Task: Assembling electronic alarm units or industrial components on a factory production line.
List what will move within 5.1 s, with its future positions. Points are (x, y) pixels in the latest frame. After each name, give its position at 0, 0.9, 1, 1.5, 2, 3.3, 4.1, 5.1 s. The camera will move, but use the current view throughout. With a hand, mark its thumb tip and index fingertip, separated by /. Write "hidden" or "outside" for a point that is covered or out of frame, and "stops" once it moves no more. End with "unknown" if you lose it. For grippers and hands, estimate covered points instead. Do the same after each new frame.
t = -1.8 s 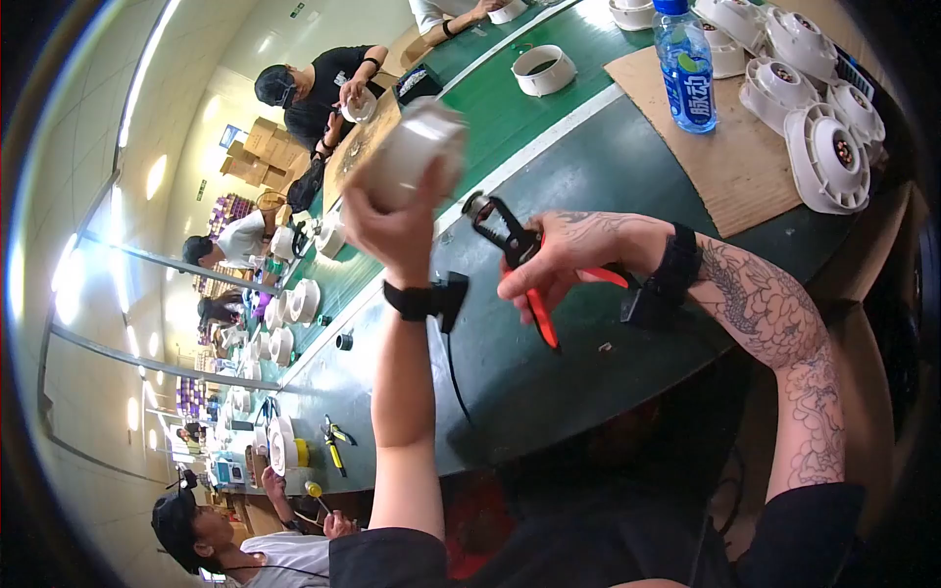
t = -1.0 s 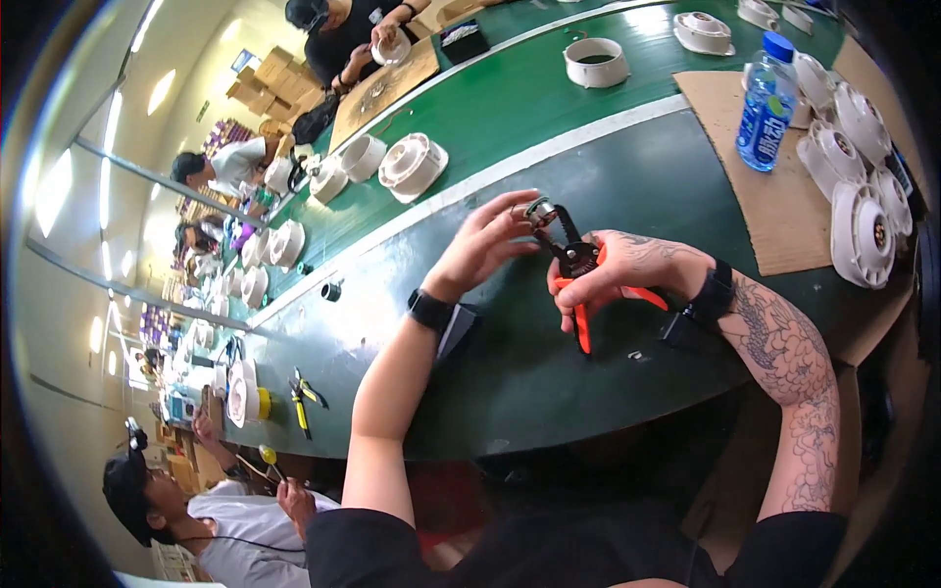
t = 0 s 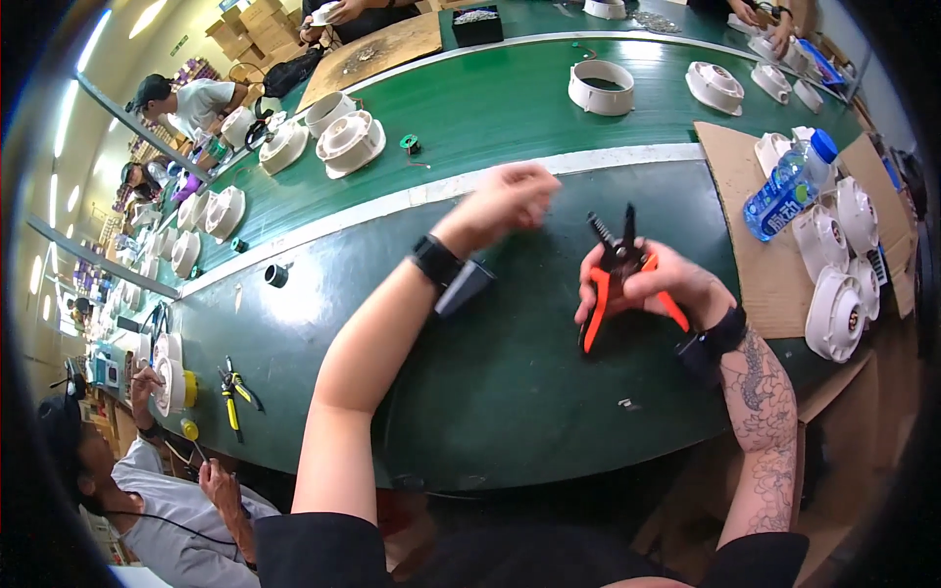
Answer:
red-handled wire stripper pliers: (622, 260) (641, 232) (641, 231) (641, 231) (640, 231) (635, 231) (644, 238) (627, 238)
left hand: (555, 187)/(557, 191) (591, 224)/(589, 224) (592, 224)/(589, 224) (592, 225)/(588, 224) (590, 226)/(586, 227) (588, 228)/(587, 223) (591, 231)/(588, 229) (573, 233)/(572, 228)
right hand: (627, 292)/(590, 277) (638, 237)/(615, 238) (638, 236)/(616, 237) unknown

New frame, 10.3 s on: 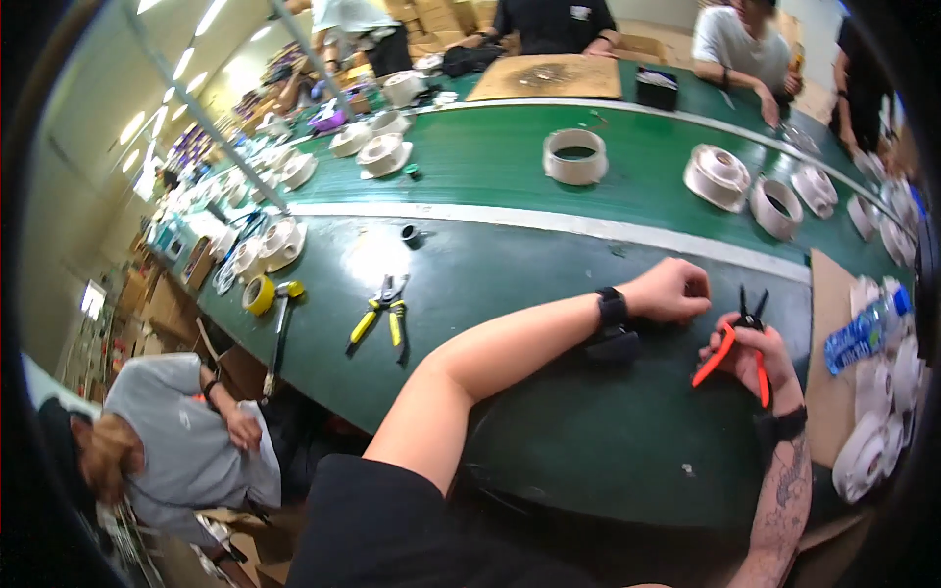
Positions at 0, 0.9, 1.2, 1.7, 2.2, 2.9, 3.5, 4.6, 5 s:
red-handled wire stripper pliers: (748, 323) (757, 330) (746, 321) (742, 319) (741, 317) (755, 322) (749, 327) (729, 337) (723, 344)
white round alarm housing: (718, 176) (730, 189) (717, 193) (706, 203) (723, 213) (785, 247) (826, 267) (800, 275) (678, 221)
left hand: (706, 306)/(701, 303) (701, 177)/(687, 182) (686, 185)/(682, 187) (674, 195)/(669, 195) (680, 229)/(682, 198) (722, 233)/(719, 200) (750, 266)/(748, 226) (772, 299)/(756, 242) (674, 176)/(642, 189)
right hand: (738, 328)/(724, 322) (736, 331)/(721, 324) (736, 330)/(721, 322) (732, 326)/(719, 320) (731, 323)/(717, 319) (730, 339)/(727, 331) (717, 344)/(721, 339) (702, 365)/(699, 346) (706, 365)/(692, 354)

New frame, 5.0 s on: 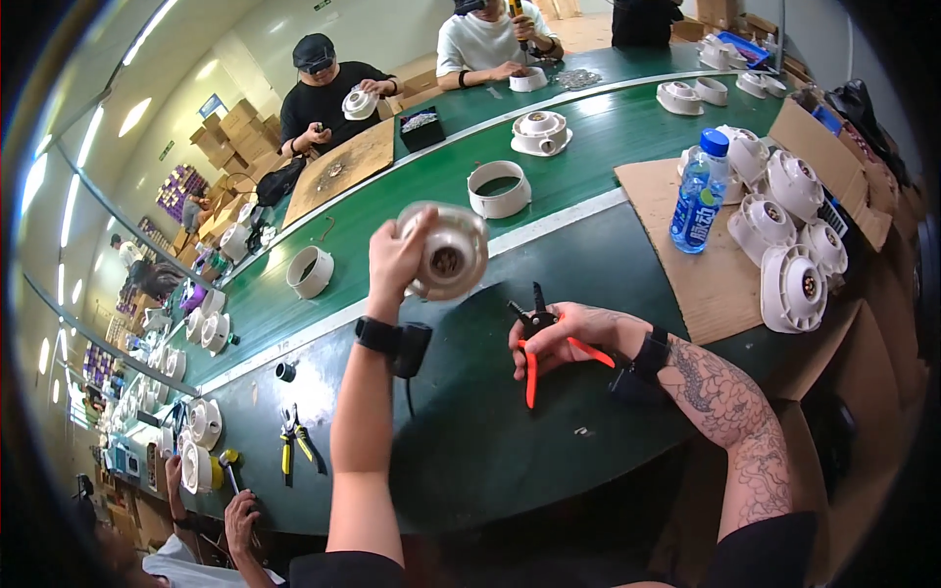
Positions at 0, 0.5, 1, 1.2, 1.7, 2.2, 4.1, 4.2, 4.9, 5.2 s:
red-handled wire stripper pliers: (540, 322) (538, 322) (570, 265) (565, 278) (550, 238) (551, 248) (576, 247) (573, 250) (578, 237) (559, 234)
white round alarm housing: (443, 251) (312, 383) stops
white round alarm housing: (541, 132) (541, 132) (541, 132) (541, 132) (541, 132) (541, 132) (541, 132) (541, 132) (541, 132) (478, 151)
left hand: (430, 213)/(417, 238) (315, 328)/(307, 318) (548, 316)/(554, 315) (549, 328)/(553, 329) (549, 298)/(546, 299) (549, 312)/(556, 296) (524, 280)/(527, 286) (527, 283)/(530, 288) (485, 169)/(477, 180) (449, 160)/(455, 178)
right hand: (530, 350)/(518, 347) (527, 340)/(515, 345) (560, 277)/(544, 276) (557, 271)/(539, 268) (584, 253)/(567, 247) (562, 310)/(544, 267) (551, 284)/(558, 282) (553, 285)/(556, 279) (541, 267)/(554, 270) (534, 268)/(545, 267)

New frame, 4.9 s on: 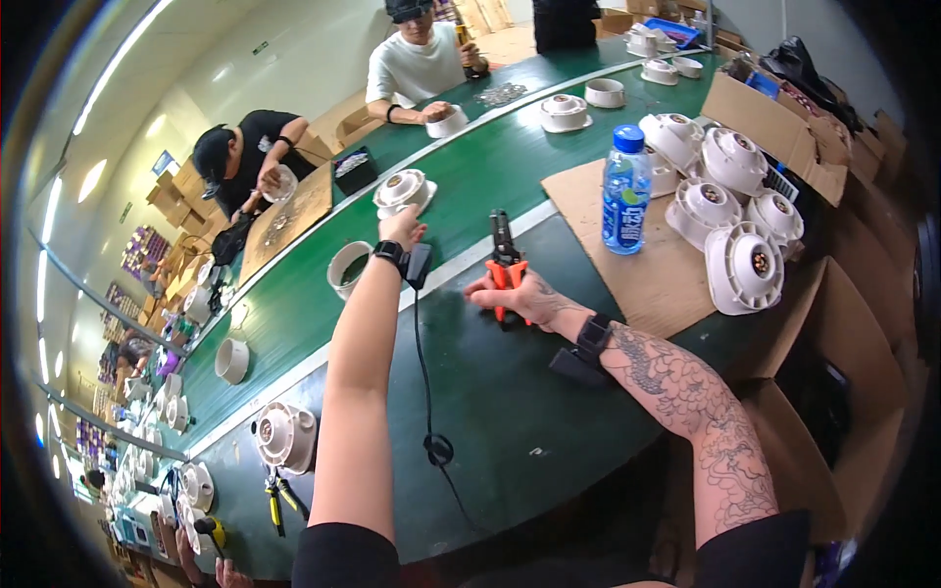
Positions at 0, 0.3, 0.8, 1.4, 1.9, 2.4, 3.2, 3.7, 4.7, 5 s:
red-handled wire stripper pliers: (506, 259) (487, 259) (504, 254) (476, 285) (476, 302) (471, 312) (479, 319) (477, 321) (473, 351) (479, 340)
white round alarm housing: (404, 193) (385, 199) (406, 218) (393, 251) (381, 256) (394, 255) (423, 264) (420, 265) (399, 266) (389, 297)
left hand: (417, 202)/(412, 214) (384, 197)/(393, 214) (338, 218)/(344, 224) (374, 250)/(372, 249) (369, 240)/(360, 247) (386, 247)/(365, 254) (434, 271)/(385, 262) (431, 271)/(379, 262) (400, 247)/(368, 251) (399, 245)/(387, 269)
right hand: (473, 295)/(488, 295) (467, 297)/(480, 294) (444, 302)/(459, 298) (472, 342)/(463, 304) (472, 363)/(474, 320) (470, 368)/(464, 333) (467, 369)/(479, 336) (467, 359)/(472, 343) (462, 390)/(477, 377) (463, 383)/(476, 357)

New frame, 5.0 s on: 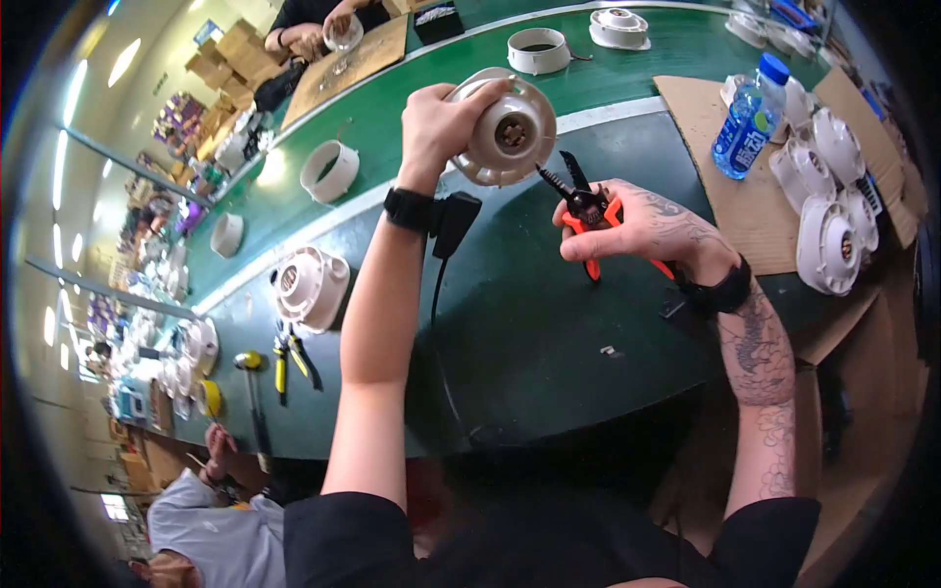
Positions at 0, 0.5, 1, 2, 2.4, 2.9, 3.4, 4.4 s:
red-handled wire stripper pliers: (588, 207) (588, 187) (580, 176) (619, 161) (619, 152) (615, 89) (567, 130) (557, 119)
white round alarm housing: (500, 126) (539, 124) (530, 114) (524, 80) (495, 100) (551, 151) (544, 180) (540, 170)
left hand: (507, 85)/(481, 111) (550, 91)/(512, 97) (549, 90)/(509, 88) (558, 93)/(518, 86) (501, 78)/(472, 88) (541, 104)/(521, 121) (577, 135)/(588, 147) (537, 120)/(526, 139)
right hand: (565, 250)/(571, 228) (548, 201)/(579, 208) (542, 189)/(578, 195) (599, 177)/(617, 180) (614, 182)/(620, 149) (630, 73)/(608, 55) (595, 116)/(584, 104) (546, 118)/(539, 105)

